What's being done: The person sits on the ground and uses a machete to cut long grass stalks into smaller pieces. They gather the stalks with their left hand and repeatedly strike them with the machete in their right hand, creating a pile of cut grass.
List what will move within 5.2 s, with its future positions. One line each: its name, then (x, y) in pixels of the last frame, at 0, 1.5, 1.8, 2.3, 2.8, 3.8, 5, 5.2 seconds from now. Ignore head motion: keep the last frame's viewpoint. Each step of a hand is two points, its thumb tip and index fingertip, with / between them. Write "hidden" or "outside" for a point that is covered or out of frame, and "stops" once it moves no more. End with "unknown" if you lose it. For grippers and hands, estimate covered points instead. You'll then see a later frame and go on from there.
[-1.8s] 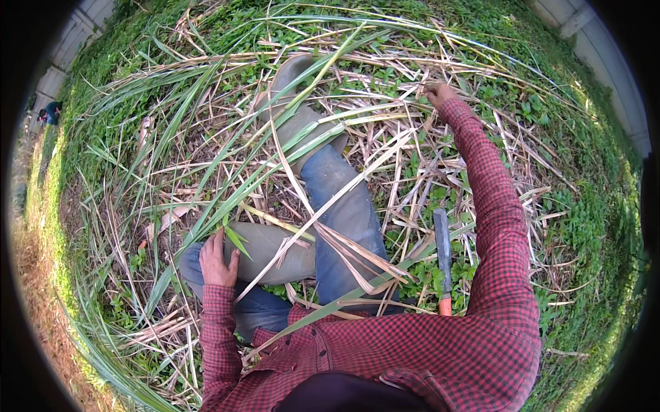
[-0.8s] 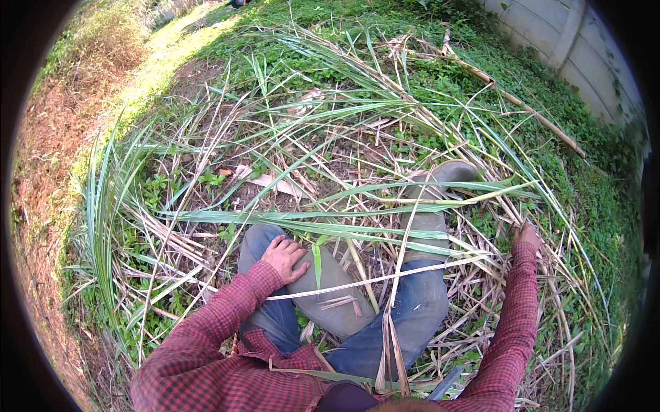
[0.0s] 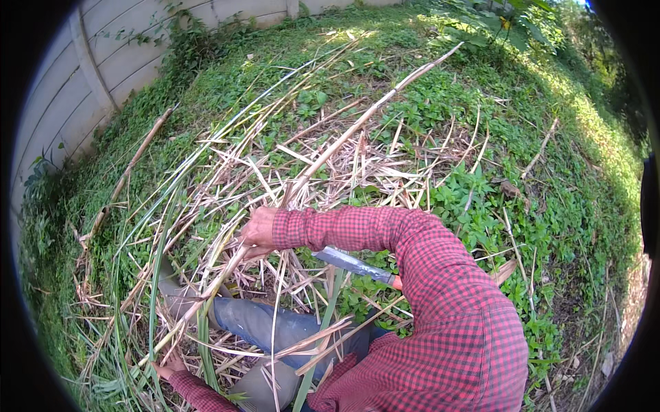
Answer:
machete with orange handle: (356, 266) (348, 261) (355, 259) (322, 223) (303, 214) (346, 154) (319, 208) (297, 239)
long cane stalk with leafy top: (273, 211) (231, 318) (232, 325) (245, 296) (250, 303) (264, 318) (273, 317) (267, 320)
left hand: (150, 361)/(161, 357) (255, 402)/(250, 397) (226, 392)/(205, 386) (241, 337)/(233, 337) (250, 352)/(244, 354) outside (265, 377)/(258, 380) (261, 388)/(253, 391)
right hand: (249, 257)/(258, 240) (380, 281)/(382, 266) (398, 287)/(402, 271) (356, 265)/(366, 252) (336, 237)/(350, 226) (361, 172)/(375, 170) (349, 222)/(362, 216) (341, 241)/(348, 223)

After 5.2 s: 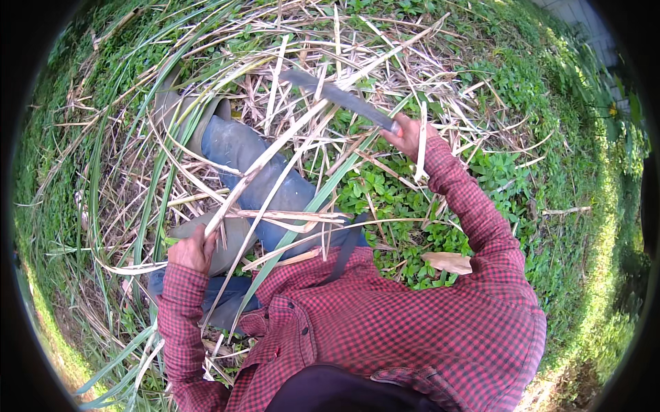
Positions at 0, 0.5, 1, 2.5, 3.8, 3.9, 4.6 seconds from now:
machete with orange handle: (345, 100) (325, 109) (414, 61) (349, 78) (385, 73) (376, 78) (368, 79)
long cane stalk with leafy top: (260, 163) (244, 166) (235, 168) (251, 153) (251, 185) (251, 185) (267, 166)
left hand: (213, 237)/(201, 236) (155, 297)/(148, 295) (138, 306)/(132, 298) (160, 235)/(144, 221) (92, 280)/(83, 264) (101, 280)/(88, 266) (218, 227)/(204, 233)
right hand: (390, 130)/(403, 120) (372, 130)/(383, 119) (419, 84)/(433, 93) (373, 108)/(389, 103) (402, 103)/(414, 105) (399, 113)/(411, 114) (391, 112)/(405, 112)

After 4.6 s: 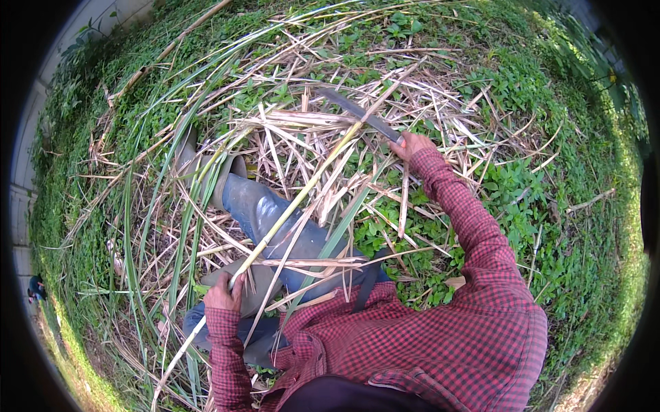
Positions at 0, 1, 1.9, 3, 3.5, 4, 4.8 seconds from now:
machete with orange handle: (366, 117) (321, 161) (306, 183) (346, 134) (337, 142) (338, 139) (345, 117)
long cane stalk with leafy top: (286, 214) (270, 212) (260, 239) (275, 223) (275, 228) (274, 224) (271, 232)
left hand: (244, 275)/(232, 281) (229, 286)/(220, 293) (225, 319)/(217, 323) (252, 269)/(245, 273) (245, 286)/(238, 288) (245, 286)/(243, 294) (242, 292)/(241, 297)
right hand: (393, 146)/(409, 142) (367, 180)/(381, 170) (358, 206)/(372, 187) (378, 165)/(393, 160) (379, 156)/(389, 143) (381, 155)/(389, 139) (377, 150)/(389, 138)

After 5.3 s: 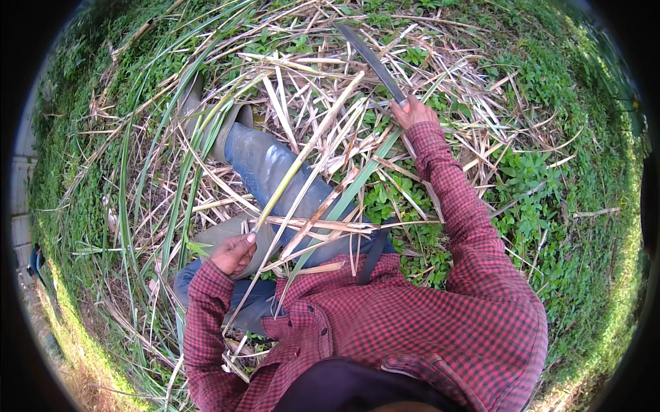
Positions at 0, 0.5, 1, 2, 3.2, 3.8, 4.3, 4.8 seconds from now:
machete with orange handle: (375, 65) (388, 81) (421, 67) (442, 106) (438, 110) (422, 118) (363, 135) (336, 118)
long cane stalk with leafy top: (279, 192) (284, 183) (285, 180) (266, 116) (269, 143) (258, 177) (249, 183) (275, 142)
left hand: (249, 231)/(249, 253) (258, 216)/(258, 237) (252, 232)/(245, 229) (226, 192)/(217, 194) (196, 257)/(188, 259) (221, 166)/(211, 153) (206, 259)/(198, 260) (239, 199)/(227, 202)
right hand: (389, 110)/(405, 109) (397, 123)/(412, 122) (427, 99)/(441, 100) (450, 137)/(462, 141) (444, 163)/(455, 162) (419, 174)/(422, 175) (394, 192)/(403, 179) (390, 145)/(410, 131)

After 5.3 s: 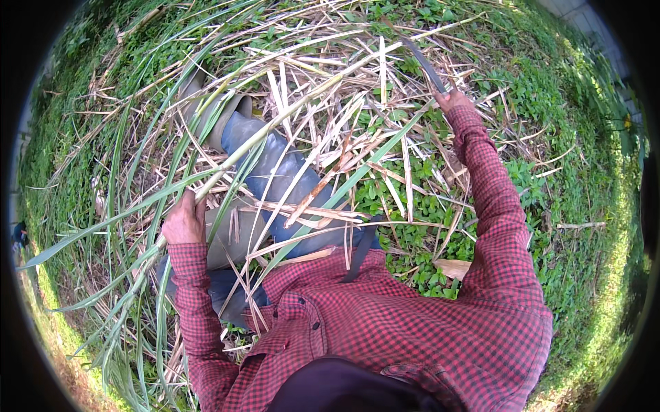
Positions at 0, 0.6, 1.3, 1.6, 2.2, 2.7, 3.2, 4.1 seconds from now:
machete with orange handle: (427, 68) (415, 81) (379, 87) (342, 98) (452, 73) (364, 91) (428, 69) (377, 96)
long cane stalk with leafy top: (270, 127) (285, 147) (297, 141) (297, 136) (318, 127) (317, 133) (321, 142) (329, 158)
left hand: (208, 197)/(196, 196) (236, 198)/(234, 214) (237, 211)/(230, 217) (232, 205)/(228, 219) (229, 216)/(225, 238) (240, 210)/(239, 235) (233, 234)/(232, 259) (249, 244)/(244, 269)
right hand: (428, 95)/(444, 101) (413, 117)/(426, 123) (397, 124)/(411, 122) (369, 142)/(384, 139) (443, 101)/(451, 111) (381, 144)/(392, 141) (429, 104)/(439, 109) (414, 130)/(421, 122)

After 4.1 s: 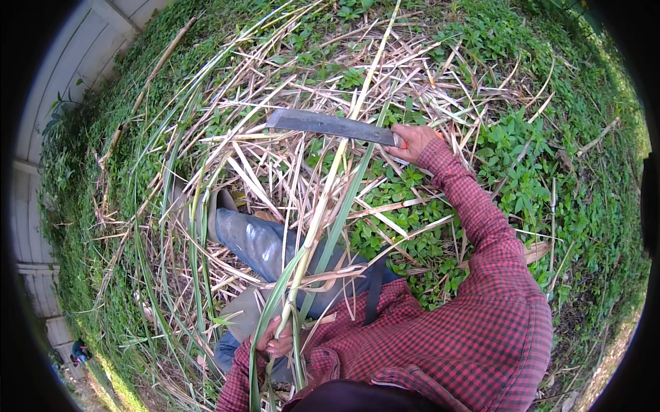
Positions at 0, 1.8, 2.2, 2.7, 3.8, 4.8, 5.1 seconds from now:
machete with orange handle: (340, 127) (427, 101) (390, 125) (348, 178) (378, 79) (412, 163) (367, 204)
long cane stalk with leafy top: (320, 211) (295, 185) (296, 191) (296, 202) (274, 204) (265, 216) (262, 215)
left hand: (275, 316)/(279, 337) (255, 214)/(239, 207) (284, 272)/(249, 252) (276, 272)/(263, 264) (231, 313)/(222, 310) (234, 300)/(221, 290) (236, 281)/(228, 280)
right hand: (390, 143)/(396, 130) (420, 156)/(420, 167) (418, 174)/(430, 163) (405, 201)/(417, 178) (410, 101)/(425, 94) (426, 207)/(440, 202) (403, 239)/(416, 226)

